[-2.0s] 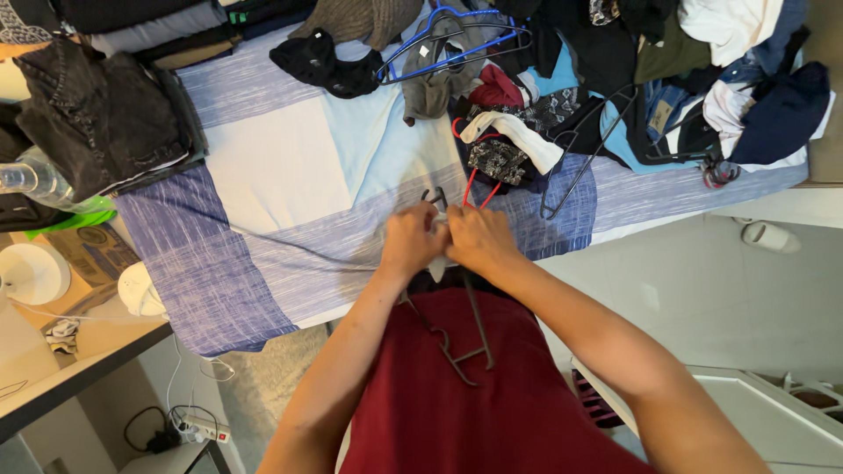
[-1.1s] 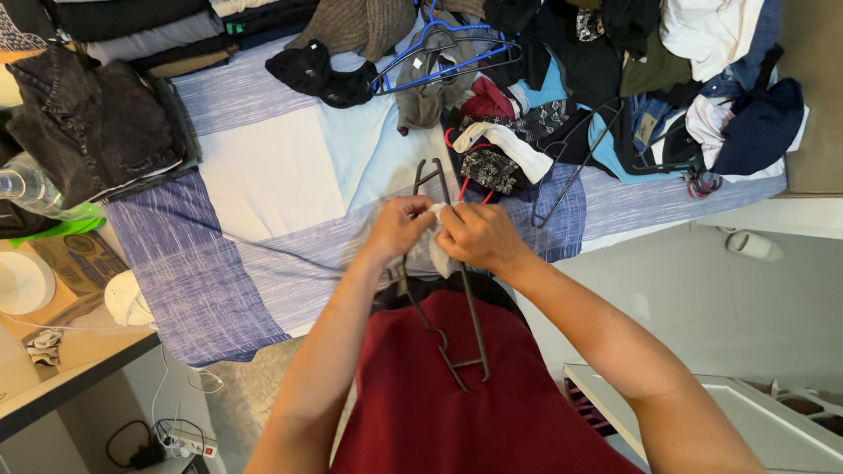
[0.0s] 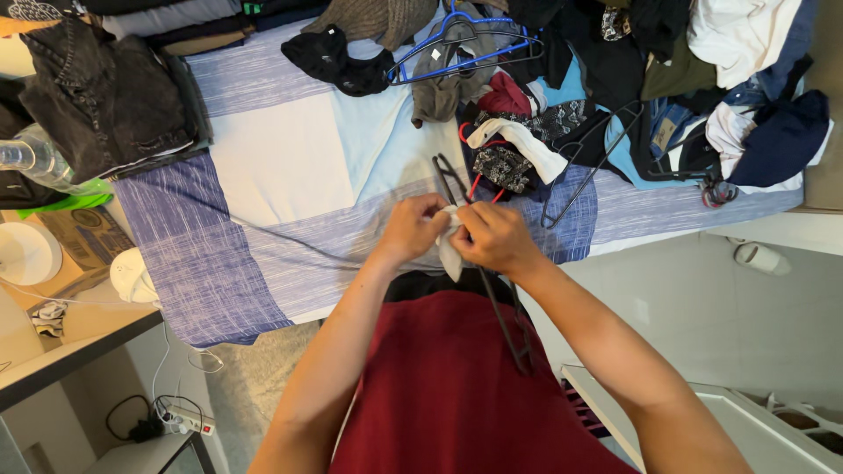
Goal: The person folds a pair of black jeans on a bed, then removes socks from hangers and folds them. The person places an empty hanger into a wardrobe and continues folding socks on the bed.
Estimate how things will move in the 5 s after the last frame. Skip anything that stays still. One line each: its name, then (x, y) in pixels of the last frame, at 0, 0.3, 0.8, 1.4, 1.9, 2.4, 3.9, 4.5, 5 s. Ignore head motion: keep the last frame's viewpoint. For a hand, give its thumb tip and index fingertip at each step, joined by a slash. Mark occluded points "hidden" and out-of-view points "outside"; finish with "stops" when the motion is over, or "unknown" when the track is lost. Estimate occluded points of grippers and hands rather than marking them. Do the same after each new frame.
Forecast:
black plastic hanger: (487, 270) (480, 267) (482, 258) (471, 258) (482, 259) (472, 267) (465, 235) (466, 235) (469, 225)
cream sock: (449, 244) (454, 241) (446, 232) (443, 234) (454, 231) (452, 241) (447, 215) (463, 217) (468, 211)
left hand: (444, 215)/(446, 215) (437, 215)/(445, 218) (448, 210)/(436, 206) (432, 210)/(434, 214) (445, 216)/(439, 204) (443, 220)/(428, 213) (445, 204)/(433, 197) (458, 202)/(441, 182) (445, 197)/(443, 182)
right hand: (463, 224)/(464, 217) (460, 228)/(459, 206) (454, 221)/(464, 213) (451, 228)/(456, 210) (460, 229)/(464, 220) (453, 237)/(462, 216) (454, 212)/(467, 209) (472, 202)/(473, 199) (477, 202)/(472, 197)

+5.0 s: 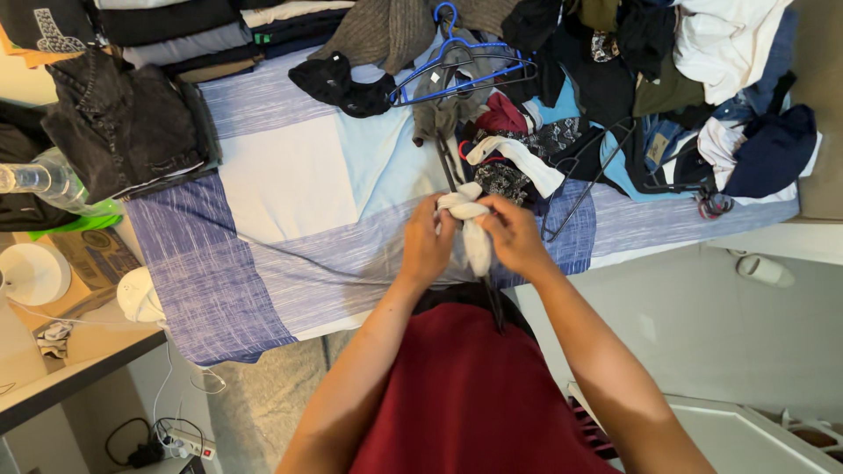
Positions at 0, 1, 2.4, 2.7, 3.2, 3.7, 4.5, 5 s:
black plastic hanger: (472, 237) (490, 253) (446, 219) (433, 206) (437, 214) (436, 222) (469, 253) (433, 219)
cream sock: (470, 224) (488, 247) (454, 194) (446, 179) (441, 183) (455, 208) (566, 213) (582, 178)
left hand: (448, 210)/(446, 196) (452, 223)/(452, 205) (438, 205)/(438, 186) (419, 189)/(405, 176) (428, 188)/(420, 180) (433, 178)/(434, 179) (464, 234)/(460, 264) (446, 195)/(437, 229)
right hand: (478, 215)/(473, 210) (467, 234)/(471, 223) (460, 217)/(462, 195) (459, 194)/(460, 176) (452, 204)/(455, 180) (480, 205)/(479, 196) (625, 191)/(625, 194) (621, 181)/(633, 188)

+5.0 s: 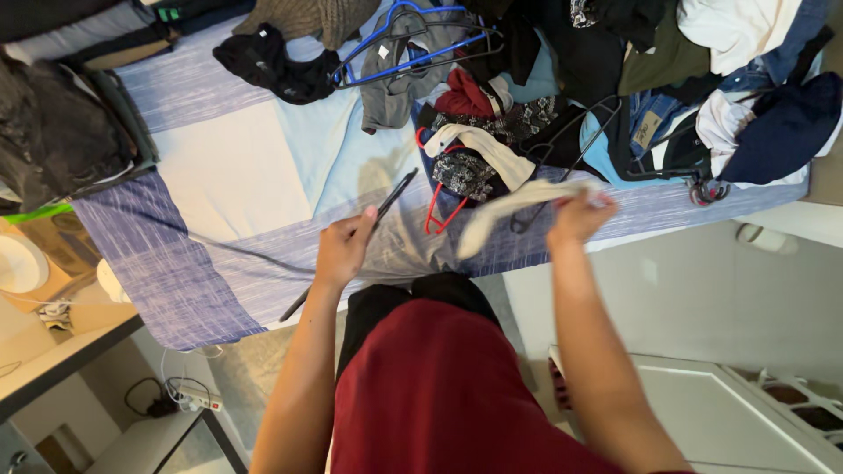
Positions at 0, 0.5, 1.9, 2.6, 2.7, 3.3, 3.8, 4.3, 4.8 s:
black plastic hanger: (356, 237) (356, 241) outside outside outside outside outside outside outside
cream sock: (520, 201) (523, 128) outside hidden hidden hidden hidden hidden hidden
left hand: (370, 210)/(362, 246) (338, 221)/(356, 256) outside outside outside outside outside outside outside
right hand: (585, 182)/(598, 190) (514, 173)/(520, 167) outside outside outside outside outside outside outside

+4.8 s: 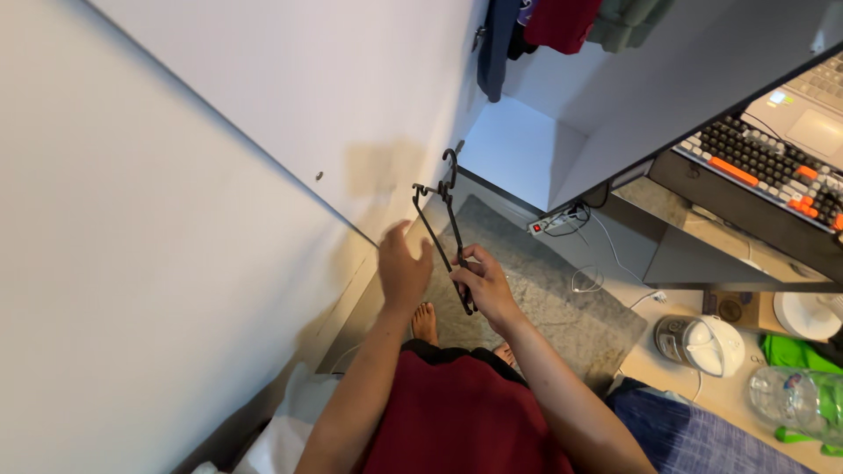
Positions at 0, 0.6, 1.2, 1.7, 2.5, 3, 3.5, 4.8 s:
black plastic hanger: (445, 237) (552, 184) outside hidden hidden hidden hidden hidden
left hand: (428, 242)/(410, 223) (556, 210)/(555, 183) outside outside unknown
right hand: (455, 272)/(459, 264) (544, 238)/(547, 206) outside unknown

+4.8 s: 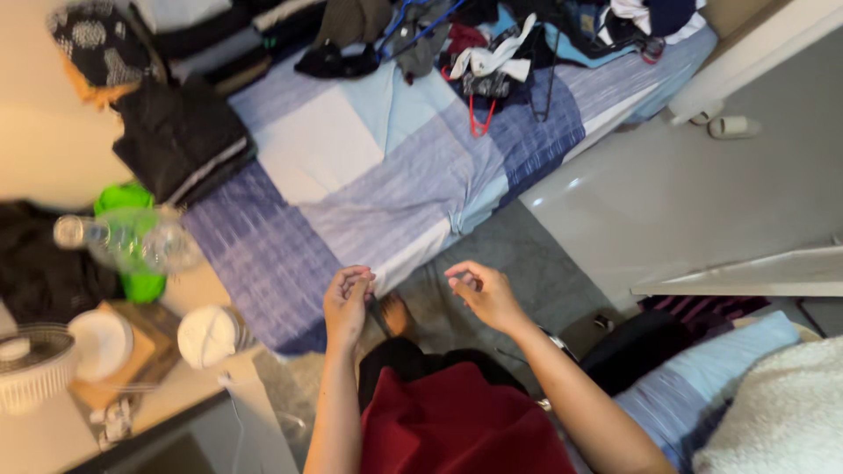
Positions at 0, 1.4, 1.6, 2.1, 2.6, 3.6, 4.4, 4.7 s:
cream sock: (511, 47) (528, 54) (507, 80) (512, 88) (532, 55) (501, 90) stops
white sock: (477, 61) (488, 74) (482, 75) (489, 95) (468, 99) (453, 108) stops
black patterned sock: (486, 86) (495, 67) (496, 67) (496, 48) (474, 30) (496, 42) (441, 86) (423, 84)
black patterned sock: hidden (510, 29) (510, 29) (510, 29) (510, 29) (510, 29) (493, 62) (498, 80)
left hand: (365, 272)/(366, 269) (481, 145)/(478, 149) (484, 118)/(475, 129) (503, 99)/(493, 99) (464, 76)/(456, 75) (478, 77)/(482, 85) (417, 124)/(415, 133) (406, 124)/(397, 130)
right hand: (451, 280)/(448, 274) (502, 99)/(493, 81) (496, 106)/(497, 94) (504, 85)/(498, 99) (532, 22)/(525, 32) (504, 90)/(495, 87) (516, 60)/(521, 53) (486, 62)/(485, 67)

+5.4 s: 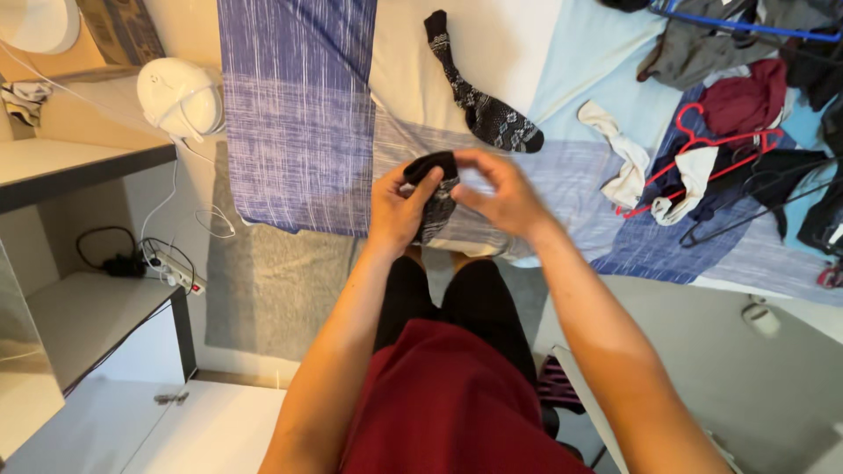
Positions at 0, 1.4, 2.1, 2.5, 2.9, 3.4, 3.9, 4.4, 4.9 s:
black patterned sock: (435, 195) (471, 170) (471, 108) stops
black patterned sock: (477, 103) (477, 103) (468, 114) (488, 120) (493, 149) (512, 165) (500, 174) (450, 184) (474, 169)
left hand: (435, 175)/(435, 166) (372, 127)/(376, 129) (421, 87)/(401, 81) (481, 105)/(475, 120) (466, 116)/(470, 126) (489, 141)/(489, 140) (494, 146)/(496, 141) (384, 121)/(387, 118) (411, 133)/(396, 130)
right hand: (452, 194)/(453, 162) (549, 188)/(546, 198) (529, 141)/(548, 139) (536, 117)/(534, 124) (564, 162)/(561, 168) (561, 178)/(568, 183) (500, 169)/(510, 163) (510, 216)/(521, 222) (531, 189)/(547, 183)

